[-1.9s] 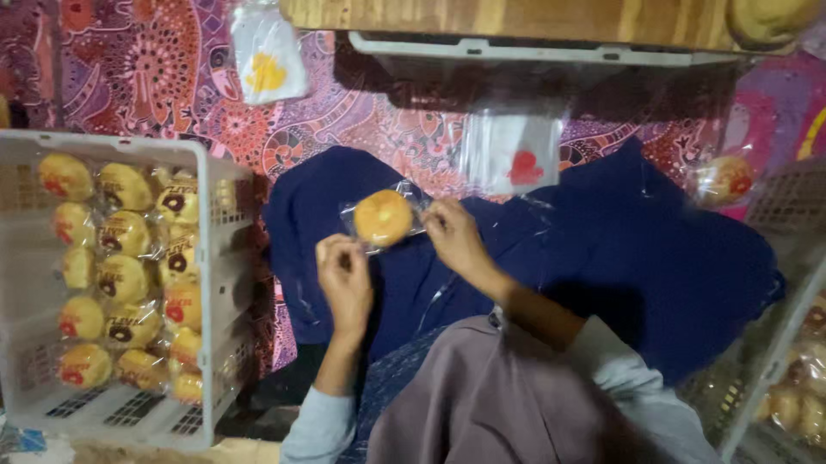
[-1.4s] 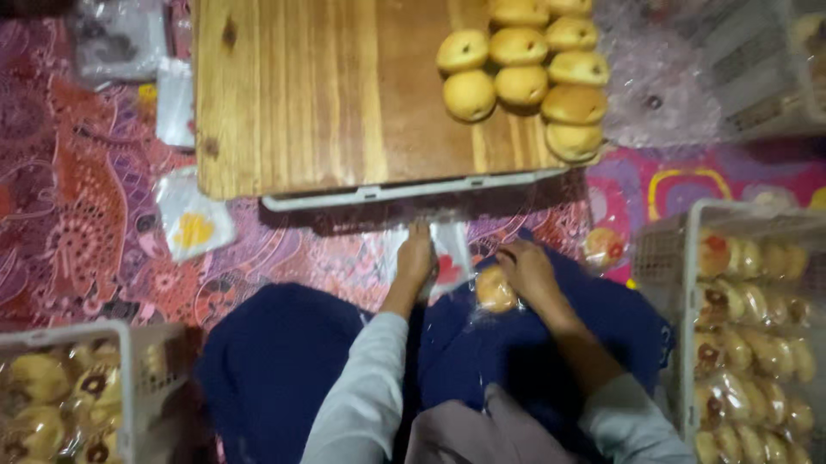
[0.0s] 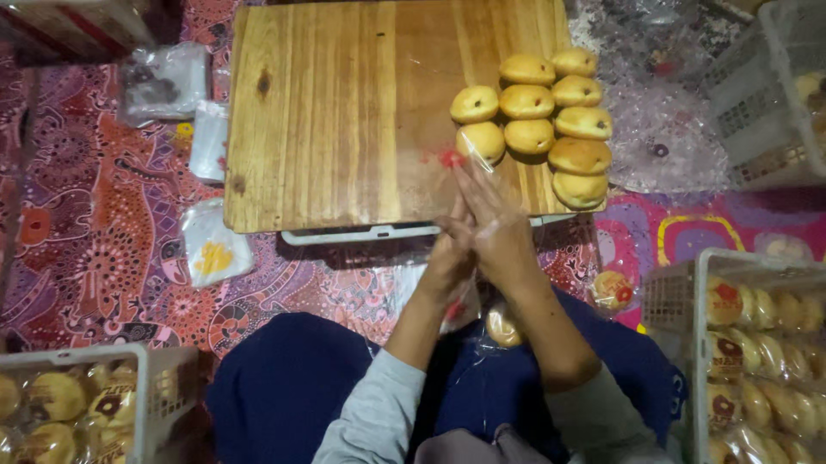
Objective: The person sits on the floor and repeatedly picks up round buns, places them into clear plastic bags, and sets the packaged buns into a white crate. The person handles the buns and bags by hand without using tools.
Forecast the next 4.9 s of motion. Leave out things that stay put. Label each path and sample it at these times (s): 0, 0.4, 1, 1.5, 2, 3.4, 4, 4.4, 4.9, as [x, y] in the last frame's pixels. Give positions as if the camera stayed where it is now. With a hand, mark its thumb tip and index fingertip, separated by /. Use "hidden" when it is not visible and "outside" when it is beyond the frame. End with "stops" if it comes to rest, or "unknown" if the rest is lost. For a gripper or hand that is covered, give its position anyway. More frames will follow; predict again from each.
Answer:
round golden bun: [527, 70] [527, 70] [502, 83] [434, 193] [431, 197] [367, 260] [319, 372] [291, 457] [307, 461]
clear plastic bag with red logo: [462, 174] [416, 170] [379, 184] [369, 193] [392, 205] [353, 263] [317, 378] [287, 449] [299, 453]
left hand: [459, 230]/[452, 186] [383, 155]/[388, 155] [357, 173]/[363, 178] [341, 180]/[349, 179] [396, 245]/[422, 210] [392, 295]/[386, 280] [300, 382]/[300, 373] [270, 412]/[264, 393] [298, 404]/[303, 390]
right hand: [447, 222]/[458, 167] [494, 136]/[478, 130] [492, 98]/[530, 64] [442, 215]/[456, 190] [402, 243]/[394, 199] [385, 283]/[385, 237] [348, 360]/[344, 341] [299, 423]/[294, 412] [295, 393]/[289, 383]

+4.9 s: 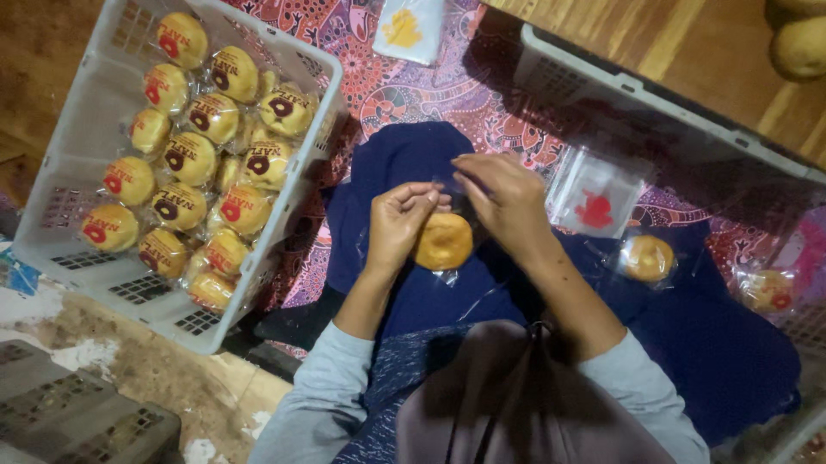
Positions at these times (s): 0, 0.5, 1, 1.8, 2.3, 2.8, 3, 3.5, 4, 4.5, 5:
round bun in clear red-logo bag: [645, 258] [645, 258] [645, 258] [645, 258] [663, 252] [679, 283] [708, 348] [708, 357] [735, 361] [733, 330] outside
round golden bun: [443, 241] [457, 238] [435, 232] [466, 216] outside outside outside stops
round bun in clear red-logo bag: [768, 290] [768, 290] [768, 290] [768, 290] [768, 290] [768, 290] [768, 290] [768, 290] [768, 290] [768, 290] [790, 281]
clear plastic bag with red logo: [443, 229] [461, 228] [434, 225] [466, 214] outside outside outside stops
left hand: [434, 196]/[441, 189] [433, 209]/[442, 203] [375, 187]/[418, 188] [446, 216]/[435, 233] [613, 272]/[668, 258] [630, 281]/[691, 256] [652, 348]/[728, 327] [666, 360]/[672, 349] [657, 341]/[657, 330] [690, 338]/[694, 313] [762, 303]/[753, 291]
right hand: [459, 178]/[460, 165] [523, 176]/[526, 158] [457, 213]/[444, 198] [541, 226]/[576, 197] outside [724, 393]/[762, 377] [698, 353]/[708, 350] [723, 382]/[719, 382] [803, 373]/[821, 359] outside outside

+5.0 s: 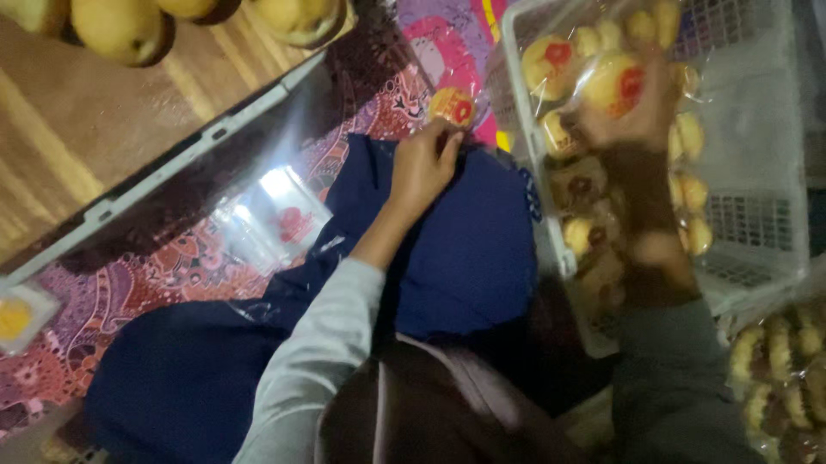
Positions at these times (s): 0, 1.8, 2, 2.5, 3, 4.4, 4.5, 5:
round bun in clear red-logo bag: [614, 86] [574, 67] stops
round bun in clear red-logo bag: [452, 110] [585, 132] stops
clear plastic bag with red logo: [277, 219] [291, 217] [290, 209] [193, 252] [112, 251] [137, 185] [121, 194] [80, 163]
left hand: [466, 139]/[457, 132] [274, 204]/[269, 194] [269, 196]/[268, 187] [203, 236]/[117, 229] [230, 246]/[219, 240] [149, 260]/[171, 166] [108, 204]/[114, 153] [67, 164]/[68, 144]
right hand: [544, 124]/[599, 55] [373, 156]/[372, 140] [296, 164]/[303, 159] [247, 210]/[246, 200] [236, 223]/[170, 176] [190, 229]/[146, 177] [187, 233]/[137, 203] outside

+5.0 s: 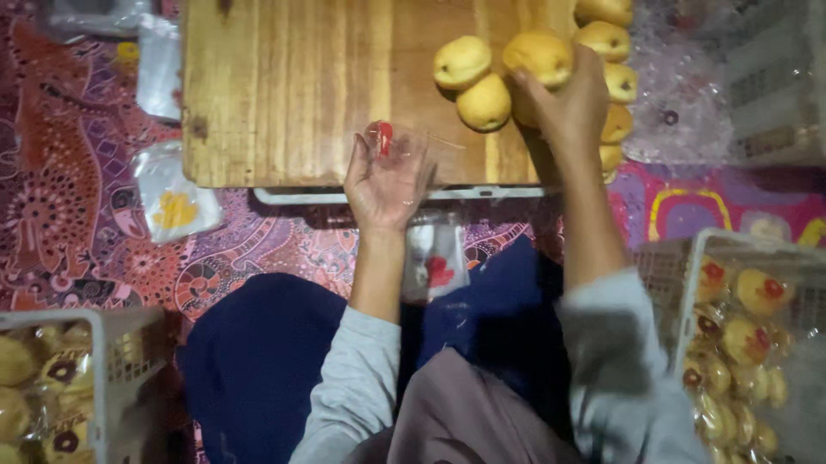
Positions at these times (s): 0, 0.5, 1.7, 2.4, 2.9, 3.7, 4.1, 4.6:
round golden bun: [538, 58] [419, 169] [292, 440] [279, 434] [306, 398] [284, 395] [296, 370] [316, 363]
clear plastic bag with red logo: [394, 155] [422, 157] [310, 408] [296, 395] [308, 377] [287, 385] [300, 364] [317, 360]
left hand: [355, 142]/[370, 131] [440, 205]/[387, 159] [278, 381]/[279, 369] [253, 412]/[258, 399] [226, 390]/[272, 367] [230, 389]/[244, 395] [270, 412]/[274, 424] [288, 388]/[290, 405]
right hand: [512, 75]/[557, 49] [414, 198]/[453, 138] [273, 386]/[241, 374] [350, 302]/[345, 282] [328, 351]/[311, 346] [303, 352]/[299, 351] [328, 338]/[340, 347] [407, 290]/[411, 279]

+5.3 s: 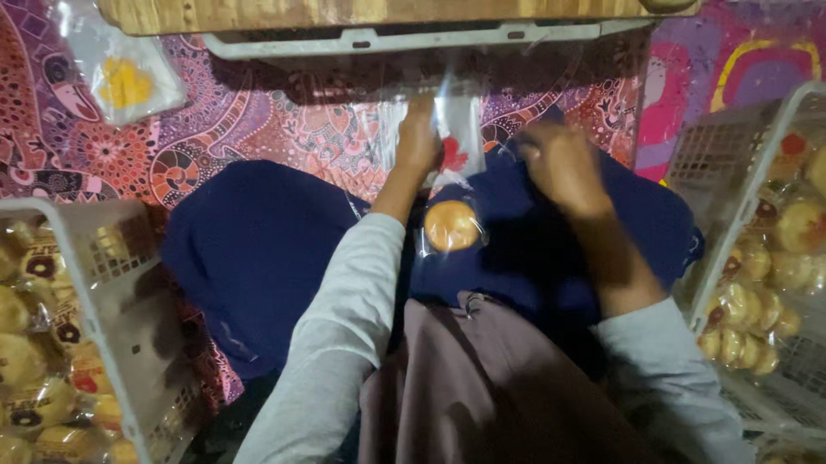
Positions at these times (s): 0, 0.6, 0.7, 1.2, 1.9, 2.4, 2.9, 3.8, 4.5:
round golden bun: hidden hidden hidden hidden outside outside [417, 40] [301, 323] [254, 348]
clear plastic bag with red logo: [441, 137] [446, 131] [441, 125] [451, 146] [453, 77] [386, 25] [413, 42] [280, 322] [228, 354]
left hand: [429, 122]/[434, 95] [449, 137]/[451, 126] [447, 133]/[429, 104] [423, 123]/[425, 108] [437, 36]/outside [318, 10]/outside [405, 57]/[428, 14] [239, 282]/[257, 271] [208, 329]/[211, 310]
right hand: [520, 153]/[519, 139] [459, 117]/[485, 93] [459, 123]/[465, 120] [470, 149]/[469, 125] [445, 119]/[440, 79] outside [415, 86]/[447, 11] [356, 202]/[352, 196] [319, 245]/[305, 204]

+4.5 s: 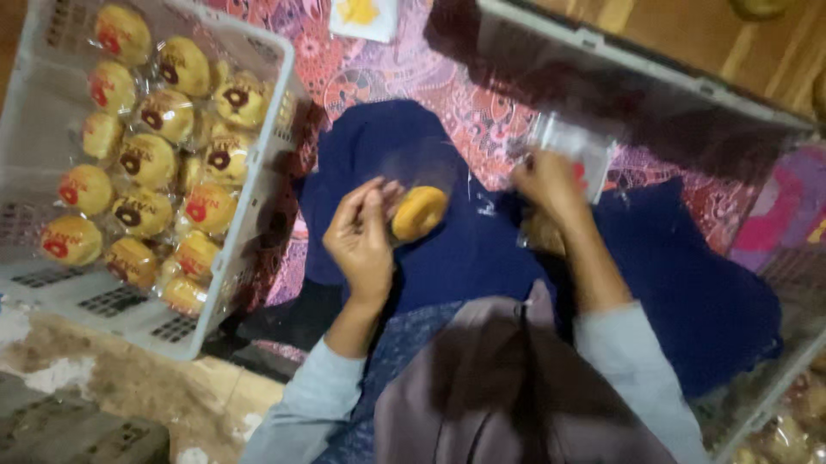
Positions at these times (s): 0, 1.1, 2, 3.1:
round golden bun: [541, 232] [541, 232] [568, 236] [779, 450]
round golden bun: [418, 213] [420, 195] outside [808, 412]
clear plastic bag with red logo: [541, 232] [541, 232] [569, 238] [779, 450]
clear plastic bag with red logo: [421, 196] [420, 194] [825, 432] [808, 412]
left hand: [376, 185]/[384, 172] [389, 202]/[386, 223] [553, 252]/[596, 218] [634, 301]/[612, 317]
right hand: [474, 172]/[475, 135] [455, 198]/[465, 210] [813, 439]/outside [812, 461]/outside

